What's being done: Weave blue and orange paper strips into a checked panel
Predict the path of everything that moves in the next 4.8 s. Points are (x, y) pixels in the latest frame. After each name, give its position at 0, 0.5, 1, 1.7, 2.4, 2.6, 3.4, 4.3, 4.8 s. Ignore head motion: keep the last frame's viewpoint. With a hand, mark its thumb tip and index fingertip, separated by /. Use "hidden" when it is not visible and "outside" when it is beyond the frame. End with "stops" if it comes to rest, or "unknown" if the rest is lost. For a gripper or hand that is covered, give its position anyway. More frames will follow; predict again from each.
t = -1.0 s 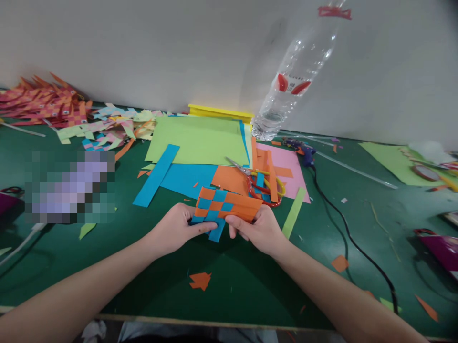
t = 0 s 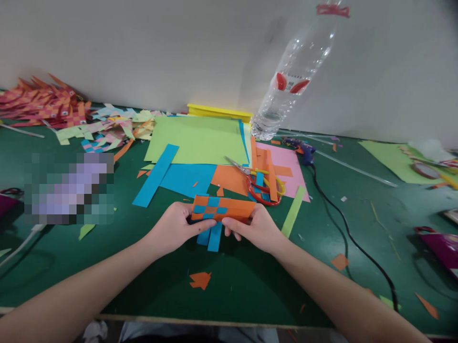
blue and orange woven paper panel: (217, 214) (217, 211) (217, 213) (212, 222) (208, 222) (209, 220) (211, 218) (216, 218) (212, 222)
left hand: (216, 221)/(215, 223) (217, 220)/(219, 225) (217, 224)/(219, 226) (213, 209)/(208, 215) (208, 205)/(201, 217) (208, 204)/(203, 214) unknown
right hand: (222, 219)/(223, 226) (223, 218)/(224, 226) (223, 218)/(225, 228) (224, 218)/(222, 220) (221, 219)/(219, 221) (223, 216)/(219, 221) (231, 203)/(230, 209) (232, 200)/(232, 206) (228, 205)/(228, 211)

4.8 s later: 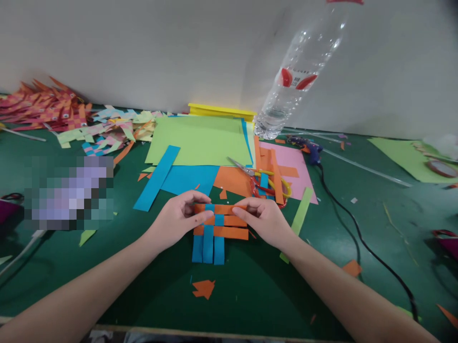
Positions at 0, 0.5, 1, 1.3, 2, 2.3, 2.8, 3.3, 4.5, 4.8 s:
blue and orange woven paper panel: (215, 228) (212, 238) (211, 239) (210, 237) (214, 226) (215, 226) (217, 227) (211, 232) (212, 240) (212, 241)
left hand: (214, 212)/(209, 204) (219, 223)/(221, 212) (219, 223)/(223, 212) (218, 221)/(221, 211) (208, 208)/(208, 203) (207, 208)/(209, 199) (210, 212)/(211, 201) (219, 222)/(217, 209) (221, 220)/(221, 214) (220, 222)/(223, 216)
right hand: (232, 209)/(231, 215) (229, 215)/(227, 219) (229, 216)/(226, 219) (229, 216)/(227, 220) (235, 208)/(233, 211) (235, 206)/(233, 210) (236, 207)/(232, 209) (231, 213)/(229, 214) (227, 217)/(226, 221) (227, 218)/(225, 222)

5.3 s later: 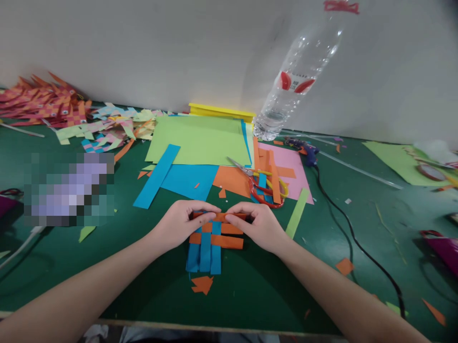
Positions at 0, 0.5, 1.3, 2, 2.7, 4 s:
blue and orange woven paper panel: (210, 239) (210, 226) (212, 227) (214, 233) (213, 237) (224, 219)
left hand: (217, 215)/(221, 214) (208, 203)/(212, 202) (209, 203)/(214, 203) (214, 210)/(216, 208) (215, 212)/(218, 211) (207, 208)/(212, 189)
right hand: (225, 216)/(224, 220) (226, 217)/(221, 212) (227, 215)/(220, 213) (228, 220)/(225, 218) (224, 221)/(227, 228) (237, 206)/(237, 215)

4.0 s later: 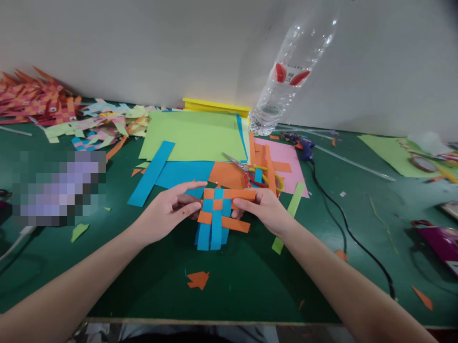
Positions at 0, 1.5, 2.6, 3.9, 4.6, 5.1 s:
left hand: (201, 204)/(207, 185) (202, 205)/(212, 193) (203, 200)/(204, 208) (201, 201)/(205, 196) stops

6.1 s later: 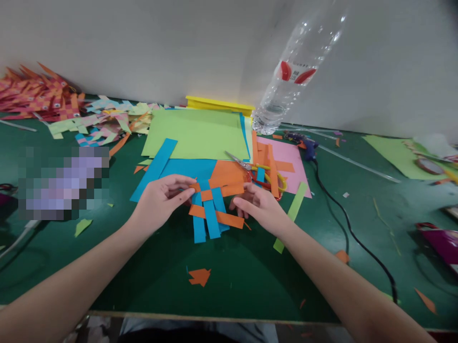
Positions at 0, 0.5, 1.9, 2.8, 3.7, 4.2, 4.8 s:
left hand: (197, 190)/(196, 185) (194, 186)/(192, 182) (197, 193)/(198, 187) (200, 199)/(198, 177) (201, 218)/(211, 197) (204, 219)/(213, 203) (198, 215)/(207, 203)
right hand: (232, 200)/(231, 192) (229, 216)/(232, 220) (231, 203)/(233, 199) (236, 196)/(240, 189) (238, 224)/(221, 201) (228, 233)/(218, 197) (228, 231)/(223, 194)

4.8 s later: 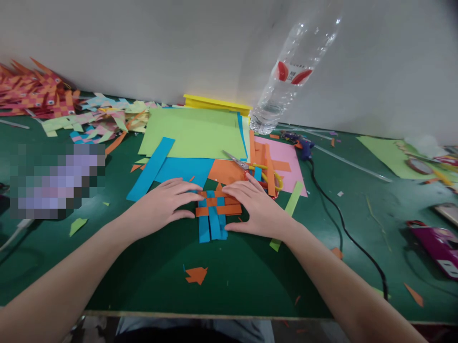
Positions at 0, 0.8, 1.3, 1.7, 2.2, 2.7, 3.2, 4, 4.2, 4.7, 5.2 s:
blue and orange woven paper panel: (215, 211) (215, 213) (215, 214) (215, 214) (214, 214) (214, 213) (214, 214) (217, 211) (215, 204) (213, 199) (214, 204)
left hand: (195, 214)/(204, 201) (199, 214)/(207, 207) (212, 226)/(217, 198) (208, 217)/(216, 196) (191, 198)/(201, 191) (192, 193)/(204, 183) (194, 198)/(206, 181) (207, 210)/(218, 207) (201, 201)/(211, 197) (211, 209)/(210, 206) (212, 221)/(211, 209)
right hand: (225, 229)/(220, 193) (223, 229)/(217, 195) (228, 218)/(223, 208) (228, 218)/(224, 207) (229, 213)/(222, 214) (230, 212)/(222, 215) (230, 212)/(222, 215) (229, 213)/(221, 206) (228, 221)/(222, 197) (231, 201)/(228, 201) (231, 201)/(228, 199)

